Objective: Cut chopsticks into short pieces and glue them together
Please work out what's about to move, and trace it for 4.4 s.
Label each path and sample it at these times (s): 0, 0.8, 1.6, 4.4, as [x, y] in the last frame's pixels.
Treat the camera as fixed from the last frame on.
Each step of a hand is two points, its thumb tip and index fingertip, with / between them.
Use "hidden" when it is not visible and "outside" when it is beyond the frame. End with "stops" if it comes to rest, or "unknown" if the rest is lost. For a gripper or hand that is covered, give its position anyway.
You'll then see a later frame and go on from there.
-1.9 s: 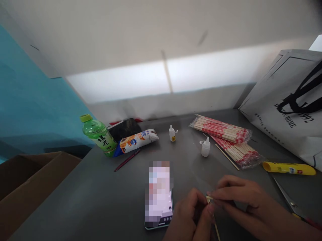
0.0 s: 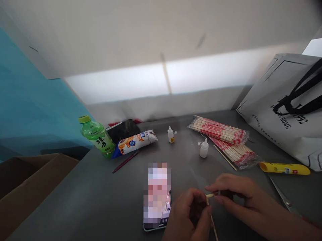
long wooden chopstick: [214, 230] [214, 230] [214, 230] [218, 211]
short chopstick piece: [210, 195] [210, 195] [209, 195] [206, 189]
short chopstick piece: [207, 201] [207, 201] [207, 199] [203, 195]
left hand: [211, 208]/[207, 208] [210, 208]/[208, 209] [211, 204]/[210, 209] [208, 200]/[206, 203]
right hand: [217, 200]/[206, 193] [219, 197]/[204, 195] [221, 197]/[205, 194] [224, 216]/[226, 221]

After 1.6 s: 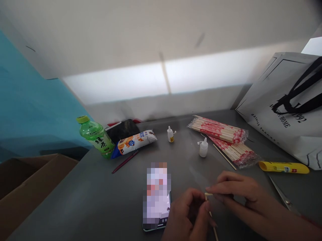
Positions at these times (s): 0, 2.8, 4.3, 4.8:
long wooden chopstick: [215, 230] [218, 211] [212, 201] [212, 201]
left hand: [211, 203]/[210, 208] [208, 199]/[205, 202] [210, 205]/[210, 205] [211, 207]/[212, 206]
right hand: [220, 196]/[204, 194] [224, 215]/[225, 220] [214, 200]/[215, 209] [211, 198]/[214, 210]

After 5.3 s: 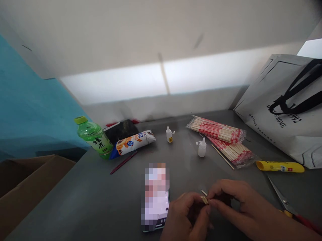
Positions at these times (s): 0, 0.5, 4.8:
long wooden chopstick: [210, 201] [214, 204] [212, 219]
right hand: [212, 203]/[210, 209] [221, 204]/[221, 214] [204, 196]/[208, 200]

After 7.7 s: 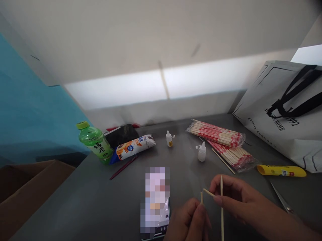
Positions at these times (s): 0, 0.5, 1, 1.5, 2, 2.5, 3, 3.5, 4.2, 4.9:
long wooden chopstick: [222, 211] [222, 211] [224, 213] [225, 216] [227, 217] [226, 220] [225, 222] [225, 223] [221, 220] [220, 222]
short chopstick piece: [209, 193] [209, 191] [209, 191] [210, 196] [210, 196] [209, 198] [208, 200] [209, 199] [209, 190] [207, 184]
right hand: [211, 194]/[214, 198] [211, 190]/[216, 199] [211, 189]/[215, 199] [212, 193]/[218, 203] [213, 197]/[219, 205] [213, 197]/[220, 208] [213, 200]/[217, 209] [213, 199]/[218, 210] [213, 191]/[215, 199] [207, 193]/[205, 185]

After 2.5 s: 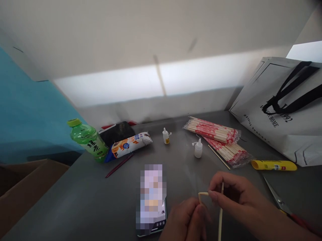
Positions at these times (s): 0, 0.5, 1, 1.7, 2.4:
short chopstick piece: [204, 193] [203, 195] [204, 195] [205, 186] [203, 180]
left hand: [205, 205]/[211, 228] [207, 205]/[206, 231] [206, 206]/[207, 233] [206, 205]/[207, 232] [204, 201]/[199, 230]
right hand: [208, 193]/[214, 203] [208, 195]/[212, 204] [208, 195]/[213, 205] [208, 187]/[210, 194] [203, 189]/[201, 181]

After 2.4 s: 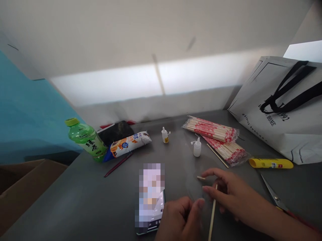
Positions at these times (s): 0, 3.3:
long wooden chopstick: [213, 214] [202, 200]
scissors with yellow and red handles: [278, 202] [212, 175]
left hand: [202, 199]/[198, 228] [206, 215]/[211, 214]
right hand: [201, 187]/[200, 180] [200, 183]/[200, 170]

